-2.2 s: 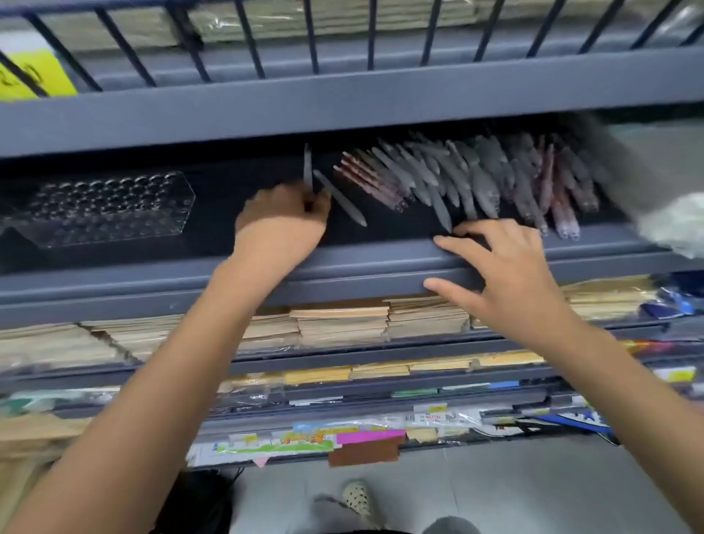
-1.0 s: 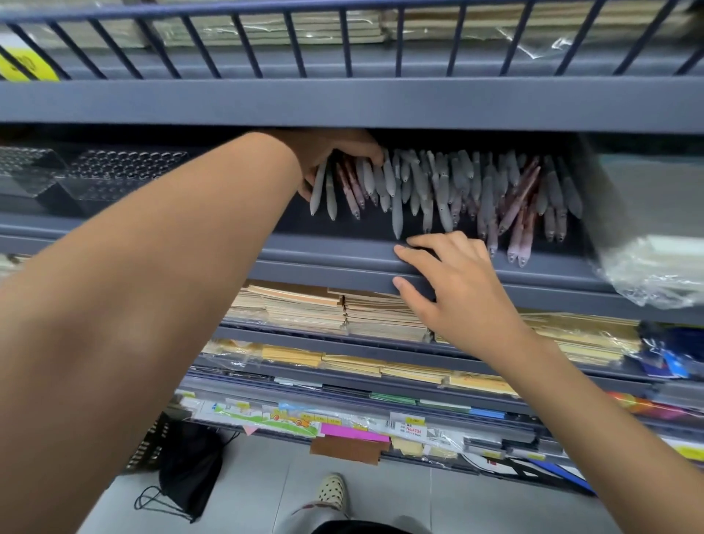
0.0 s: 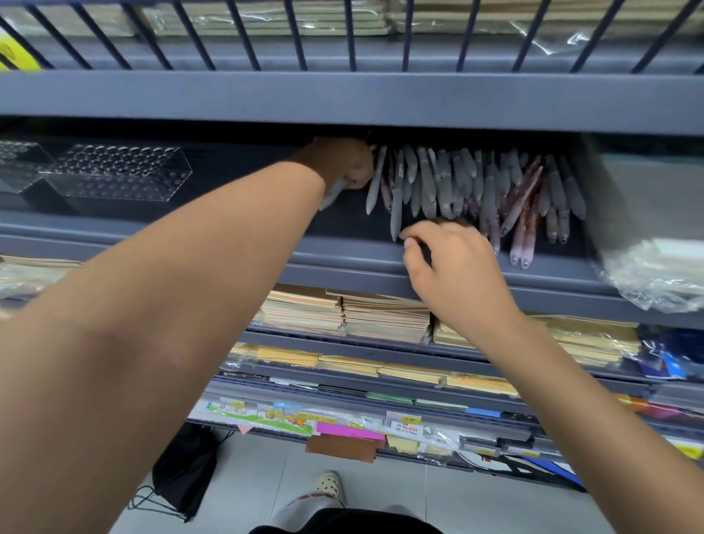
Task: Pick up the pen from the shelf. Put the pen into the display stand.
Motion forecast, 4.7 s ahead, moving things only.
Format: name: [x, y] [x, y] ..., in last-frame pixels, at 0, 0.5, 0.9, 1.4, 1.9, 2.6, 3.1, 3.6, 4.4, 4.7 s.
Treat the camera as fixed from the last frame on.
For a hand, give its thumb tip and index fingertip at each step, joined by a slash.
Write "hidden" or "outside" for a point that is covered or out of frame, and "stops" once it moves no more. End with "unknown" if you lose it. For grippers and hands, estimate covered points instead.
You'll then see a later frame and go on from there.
bunch of grey and pink pens: [337, 187] [300, 186] [286, 194] [190, 258] outside outside outside outside outside outside
grey pen: [397, 203] [391, 192] [398, 191] [348, 205] [125, 257] outside outside outside outside outside
left hand: [331, 186]/[325, 195] [324, 182]/[325, 187] [315, 187]/[310, 177] [235, 262]/[233, 236] outside outside outside outside outside outside
right hand: [412, 237]/[405, 237] [390, 207]/[409, 201] [393, 190]/[402, 223] [334, 246]/[334, 258] [120, 305]/[107, 286] outside outside outside outside outside

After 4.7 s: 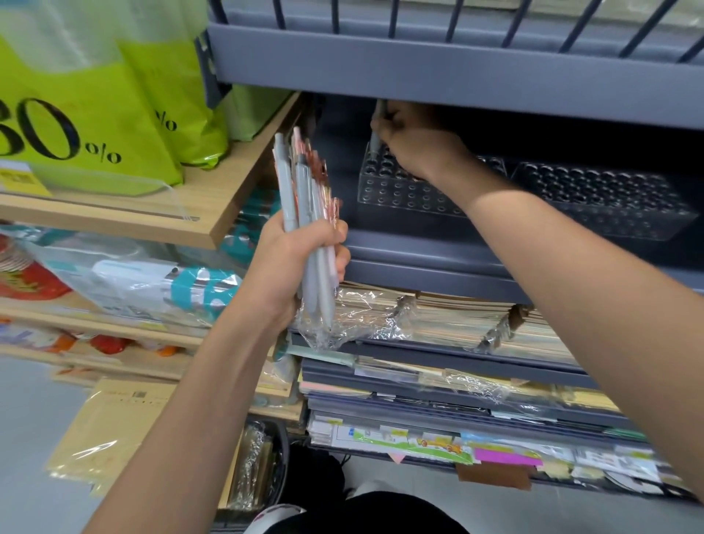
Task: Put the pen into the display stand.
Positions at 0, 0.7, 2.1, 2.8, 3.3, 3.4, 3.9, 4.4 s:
bunch of grey and pink pens: [309, 229] [315, 230] [390, 218] [395, 225] [384, 234] [386, 235] [363, 247] [343, 203]
pink pen: hidden [357, 223] [538, 158] [539, 161] [532, 156] stops
light grey pen: hidden hidden [426, 204] [433, 207] [428, 218] [428, 221] [473, 243] [419, 138]
left hand: [345, 234]/[330, 215] [345, 226]/[344, 216] [420, 221]/[405, 221] [428, 224]/[416, 225] [421, 231]/[410, 217] [421, 233]/[411, 218] [398, 243]/[385, 219] [364, 199]/[352, 199]
right hand: [379, 117]/[377, 124] [353, 199]/[358, 207] [556, 116]/[550, 105] [548, 130]/[533, 150] [526, 146]/[536, 143] [557, 141]/[559, 151] [492, 183]/[483, 207] [442, 133]/[445, 125]

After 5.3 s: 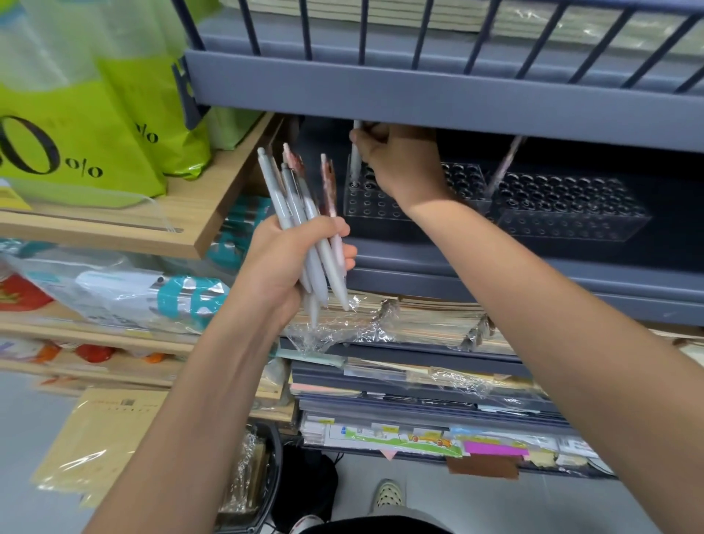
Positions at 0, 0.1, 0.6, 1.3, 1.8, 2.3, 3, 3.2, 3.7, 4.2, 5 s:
bunch of grey and pink pens: [305, 229] [306, 228] [326, 234] [364, 225] [368, 233] [362, 240] [274, 257] [262, 260] [263, 265] [265, 267] [325, 256]
pink pen: [330, 198] [336, 197] [411, 202] [523, 170] [511, 171] stops
grey pen: hidden hidden [349, 252] [385, 244] [395, 251] [399, 265] [380, 148] [363, 155] [355, 166] stops
pink pen: hidden hidden hidden hidden [380, 196] [389, 209] [296, 229] [284, 232] [300, 239] [308, 241] [460, 190]
left hand: [342, 225]/[338, 230] [345, 226]/[334, 226] [359, 220]/[348, 220] [404, 216]/[387, 217] [411, 221]/[405, 228] [412, 233]/[408, 225] [307, 242]/[310, 247] [293, 243]/[293, 245] [299, 246]/[297, 250] [304, 248]/[300, 245] [356, 239]/[354, 237]
right hand: [359, 132]/[366, 167] [361, 130]/[367, 161] [435, 157]/[424, 173] [555, 155]/[543, 165] [526, 150]/[526, 183] [419, 206]/[417, 221] [413, 125]/[406, 146] [386, 119]/[377, 138] [360, 120]/[366, 140] [360, 129]/[362, 145] [505, 163]/[498, 163]

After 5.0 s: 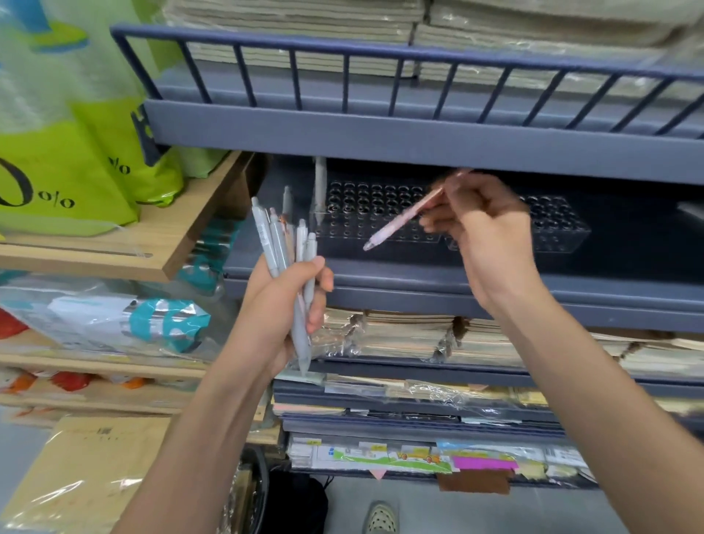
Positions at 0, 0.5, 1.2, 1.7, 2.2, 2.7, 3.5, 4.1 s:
bunch of grey and pink pens: [289, 275] [305, 272] [308, 283] [313, 285] [267, 286] [243, 297] [239, 289] [257, 277]
pink pen: [416, 210] [475, 197] [464, 200] stops
grey pen: [309, 270] [328, 269] [333, 303] [348, 302] [357, 215] [325, 191] [316, 192] [317, 194]
light grey pen: hidden hidden hidden [330, 265] [283, 268] [270, 287] [264, 279] [284, 266]
grey pen: hidden hidden hidden hidden hidden [262, 245] [254, 242] [268, 228]
left hand: [318, 258]/[317, 257] [331, 251]/[336, 263] [335, 263]/[342, 261] [345, 269]/[347, 254] [296, 264]/[291, 263] [269, 276]/[274, 278] [264, 270]/[260, 274] [284, 257]/[276, 259]
right hand: [448, 186]/[441, 187] [513, 179]/[502, 187] [482, 166]/[480, 180] [365, 240]/[358, 243] [373, 200]/[369, 195] [332, 153]/[336, 165] [324, 169]/[332, 186] [309, 179]/[332, 190]

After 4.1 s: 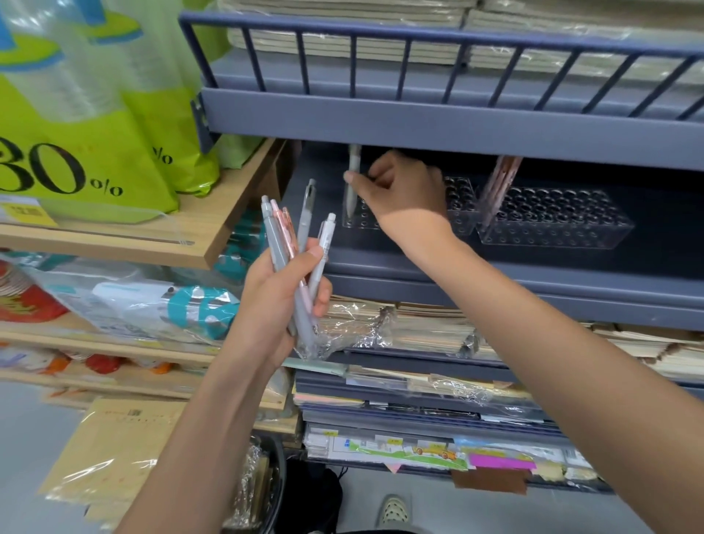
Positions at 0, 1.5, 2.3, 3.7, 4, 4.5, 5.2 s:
bunch of grey and pink pens: [295, 266] [308, 262] [345, 251] [280, 275] [307, 274] [321, 276] [289, 287]
light grey pen: [321, 255] [342, 255] [429, 191] [371, 168] [371, 168] [371, 168] hidden
grey pen: [306, 218] [319, 215] hidden [311, 235] [341, 244] [394, 211] [369, 168]
pink pen: hidden hidden hidden hidden hidden [327, 240] [300, 265]
left hand: [321, 247]/[313, 249] [340, 244]/[335, 245] [367, 228]/[366, 239] [295, 245]/[301, 257] [330, 243]/[331, 243] [346, 255]/[345, 261] [307, 249]/[306, 260]
right hand: [345, 170]/[367, 181] [352, 221]/[363, 239] [435, 180]/[434, 179] [384, 136]/[381, 142] [344, 224]/[345, 228] [399, 203]/[395, 200] [381, 142]/[374, 152]

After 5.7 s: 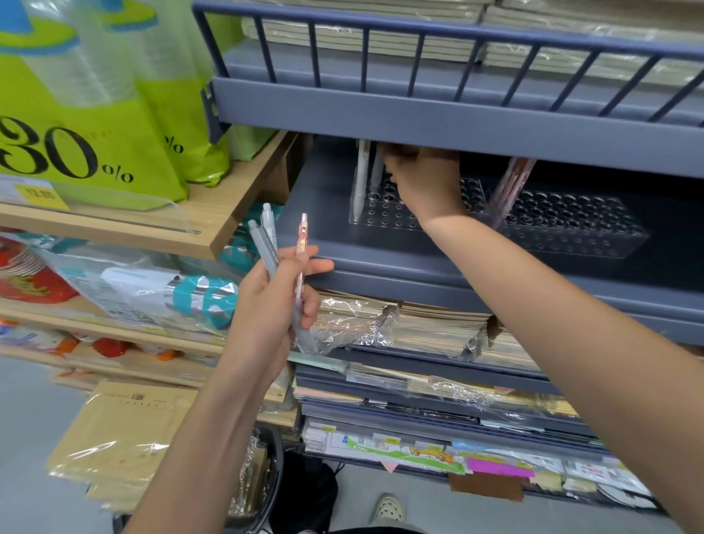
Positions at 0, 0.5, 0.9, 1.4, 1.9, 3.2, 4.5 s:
bunch of grey and pink pens: [285, 277] [326, 279] [385, 285] [424, 265] [426, 268] [373, 252] [318, 251]
pink pen: [300, 264] [360, 250] [463, 223] [553, 203] [520, 208] [530, 190] [530, 190]
grey pen: [269, 259] [322, 273] [381, 282] [429, 276] [430, 278] [420, 235] [376, 174]
left hand: [302, 254]/[312, 253] [355, 259]/[356, 255] [408, 268]/[416, 272] [444, 224]/[436, 252] [430, 240]/[450, 248] [380, 276]/[391, 294] [301, 269]/[328, 258]
right hand: [385, 141]/[389, 152] [359, 229]/[360, 234] [482, 200]/[478, 196] [576, 193]/[586, 188] [520, 188]/[540, 208] [416, 225]/[417, 221] [377, 144]/[383, 165]

